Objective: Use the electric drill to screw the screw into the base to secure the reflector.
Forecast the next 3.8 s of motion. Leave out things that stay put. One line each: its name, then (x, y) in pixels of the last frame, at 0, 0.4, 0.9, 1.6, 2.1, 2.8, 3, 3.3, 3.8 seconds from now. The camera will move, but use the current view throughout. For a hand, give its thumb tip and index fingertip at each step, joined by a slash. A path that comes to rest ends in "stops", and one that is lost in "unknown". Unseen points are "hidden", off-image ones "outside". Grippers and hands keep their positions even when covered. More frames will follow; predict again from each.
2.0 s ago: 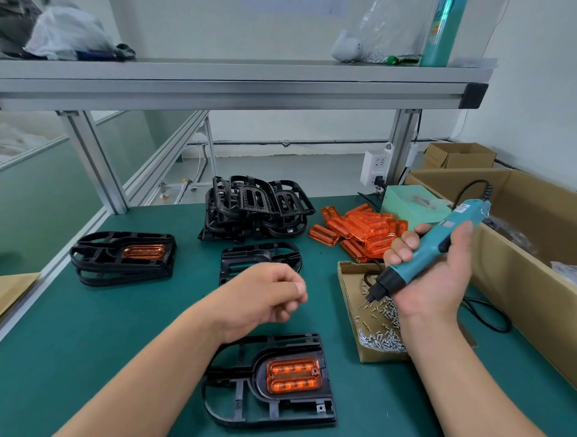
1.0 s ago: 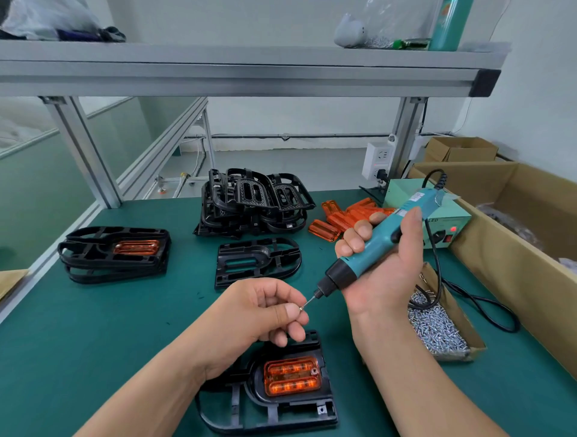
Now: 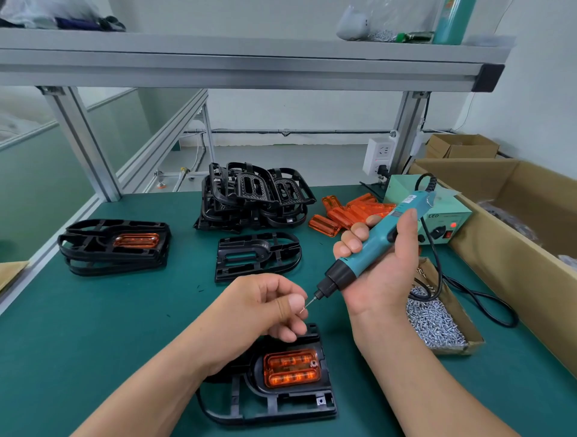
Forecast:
teal electric screwdriver: (377, 243) (370, 242) (354, 246) (341, 248) (328, 250) (332, 244) (359, 239) (372, 241) (390, 236)
small silver screw: (304, 309) (316, 331) (317, 350) (314, 355) stops
left hand: (300, 300)/(302, 303) (292, 316)/(285, 308) (297, 353)/(287, 320) (295, 346)/(286, 316) (294, 346)/(285, 319) (295, 346)/(285, 319) (294, 317)/(290, 297) (266, 295)/(286, 283) (295, 309)/(308, 301)
right hand: (405, 210)/(369, 224) (391, 207)/(358, 225) (363, 216)/(332, 235) (336, 246)/(307, 254) (315, 255)/(295, 265) (332, 239)/(298, 248) (370, 215)/(333, 230) (397, 208)/(357, 225) (427, 205)/(379, 216)

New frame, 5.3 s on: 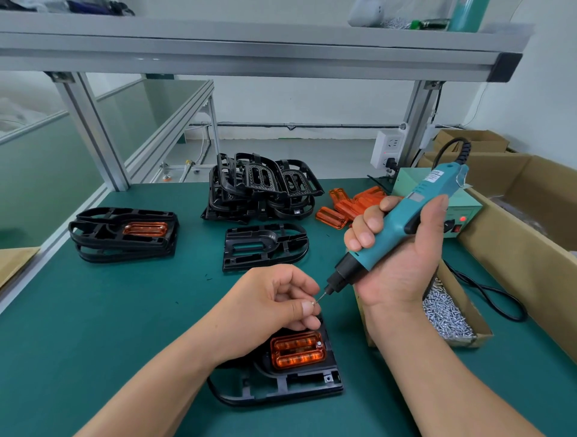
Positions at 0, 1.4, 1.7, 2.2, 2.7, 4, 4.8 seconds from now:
teal electric screwdriver: (397, 227) (365, 236) (330, 240) (312, 241) (287, 248) (284, 248) (414, 220)
small silver screw: (315, 303) (296, 327) (278, 345) hidden hidden (275, 351) hidden
left hand: (311, 306)/(315, 295) (282, 302)/(292, 294) (279, 328)/(284, 323) (276, 326)/(259, 323) (269, 319)/(272, 319) (270, 313)/(260, 313) (307, 414)/(310, 294)
right hand: (433, 196)/(380, 210) (393, 203)/(345, 222) (341, 219)/(303, 236) (307, 235)/(276, 247) (270, 253)/(255, 265) (273, 253)/(256, 261) (445, 193)/(401, 206)

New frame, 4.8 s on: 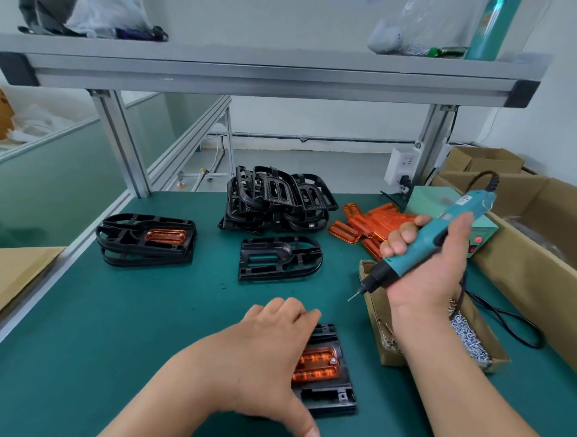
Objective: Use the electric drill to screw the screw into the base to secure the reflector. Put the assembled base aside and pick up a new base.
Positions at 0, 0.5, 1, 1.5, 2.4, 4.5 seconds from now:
teal electric screwdriver: (430, 240) (422, 242) (419, 242) (418, 240) (426, 241) (456, 251)
black plastic base with orange reflector: (290, 371) (235, 304) (150, 231) (150, 232) (147, 227) (147, 227)
black plastic base: (279, 259) (279, 259) (279, 259) (279, 259) (282, 259) (295, 333)
left hand: (320, 430)/(324, 309) (258, 342)/(271, 257) (163, 255)/(179, 202) (148, 252)/(173, 208) (268, 278)/(282, 265) (352, 258)/(358, 252)
right hand: (462, 215)/(418, 226) (456, 215)/(413, 227) (450, 213)/(408, 226) (454, 213)/(417, 228) (460, 211)/(417, 222) (500, 228)/(458, 228)

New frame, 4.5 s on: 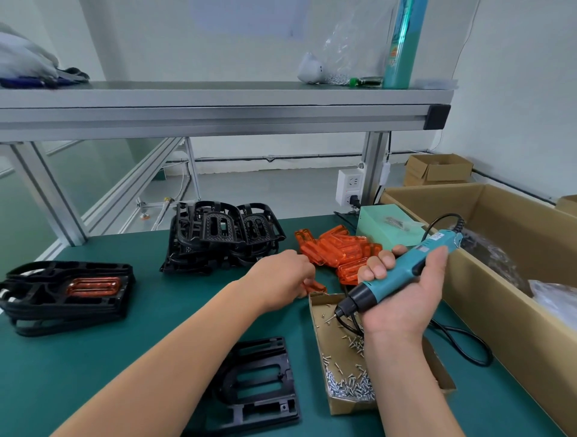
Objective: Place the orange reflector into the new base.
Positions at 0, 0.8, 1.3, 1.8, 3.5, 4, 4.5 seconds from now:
teal electric screwdriver: (401, 272) (386, 271) (383, 271) (380, 271) stops
orange reflector: (313, 287) (221, 354) (216, 382) (215, 369) (244, 378) (241, 390) (244, 390)
left hand: (303, 289)/(308, 282) (223, 332)/(246, 328) (226, 350)/(247, 347) (222, 353)/(254, 315) (241, 336)/(261, 322) (254, 370)/(236, 360) (259, 372)/(249, 355)
right hand: (436, 246)/(401, 247) (419, 245)/(381, 251) unknown

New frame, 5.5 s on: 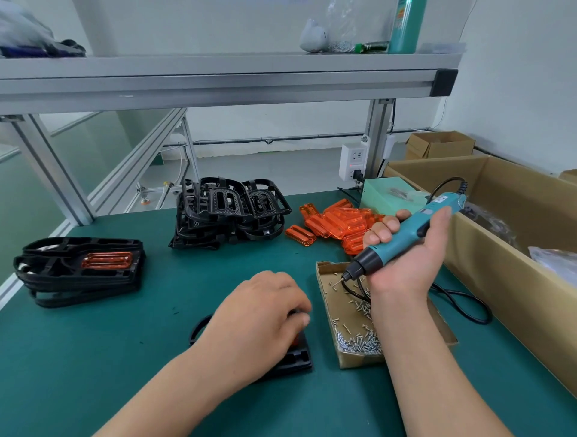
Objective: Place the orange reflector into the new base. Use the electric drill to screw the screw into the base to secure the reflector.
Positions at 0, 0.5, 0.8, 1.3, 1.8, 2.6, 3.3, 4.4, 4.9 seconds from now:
teal electric screwdriver: (406, 234) (429, 237) (424, 237) (420, 237) (394, 238) (368, 242) (367, 242) (361, 245) (359, 239)
small silver screw: hidden hidden hidden hidden (283, 294) (293, 323) (293, 324) (290, 320) (290, 318)
left hand: (308, 311)/(311, 310) (352, 335)/(346, 331) (351, 329)/(354, 329) (354, 317)/(358, 325) (287, 295)/(289, 293) (290, 331)/(298, 326) (289, 332)/(295, 327) (290, 324)/(290, 310) (271, 328)/(272, 303)
right hand: (440, 207)/(399, 216) (467, 213)/(424, 219) (461, 213)/(420, 220) (458, 213)/(417, 220) (428, 209)/(388, 219) (403, 211)/(358, 222) (400, 210)/(354, 223) (390, 215)/(349, 230) (376, 208)/(345, 229)

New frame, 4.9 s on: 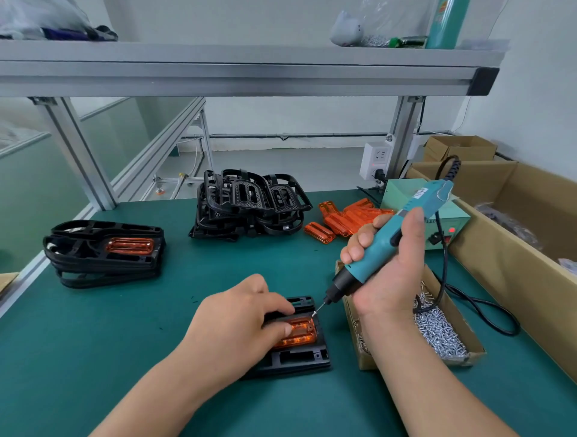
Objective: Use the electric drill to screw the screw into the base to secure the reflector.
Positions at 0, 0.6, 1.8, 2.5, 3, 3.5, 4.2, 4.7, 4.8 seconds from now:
teal electric screwdriver: (389, 239) (358, 237) (308, 237) (310, 240) (354, 232) (368, 241) (377, 239) (385, 238) (385, 238)
small silver screw: (314, 314) (308, 326) hidden hidden hidden hidden hidden hidden hidden
left hand: (292, 323)/(293, 298) (294, 330)/(296, 318) (295, 329)/(294, 317) (295, 330)/(294, 319) (290, 307)/(293, 294) (265, 304)/(280, 279) (285, 278)/(283, 302) (302, 316)/(309, 313) (301, 318)/(308, 312)
right hand: (411, 207)/(374, 227) (357, 214)/(339, 235) (287, 235)/(291, 249) (291, 235)/(291, 250) (354, 212)/(330, 225) (392, 208)/(358, 226) (409, 208)/(369, 222) (415, 208)/(375, 221) (416, 208)/(375, 220)

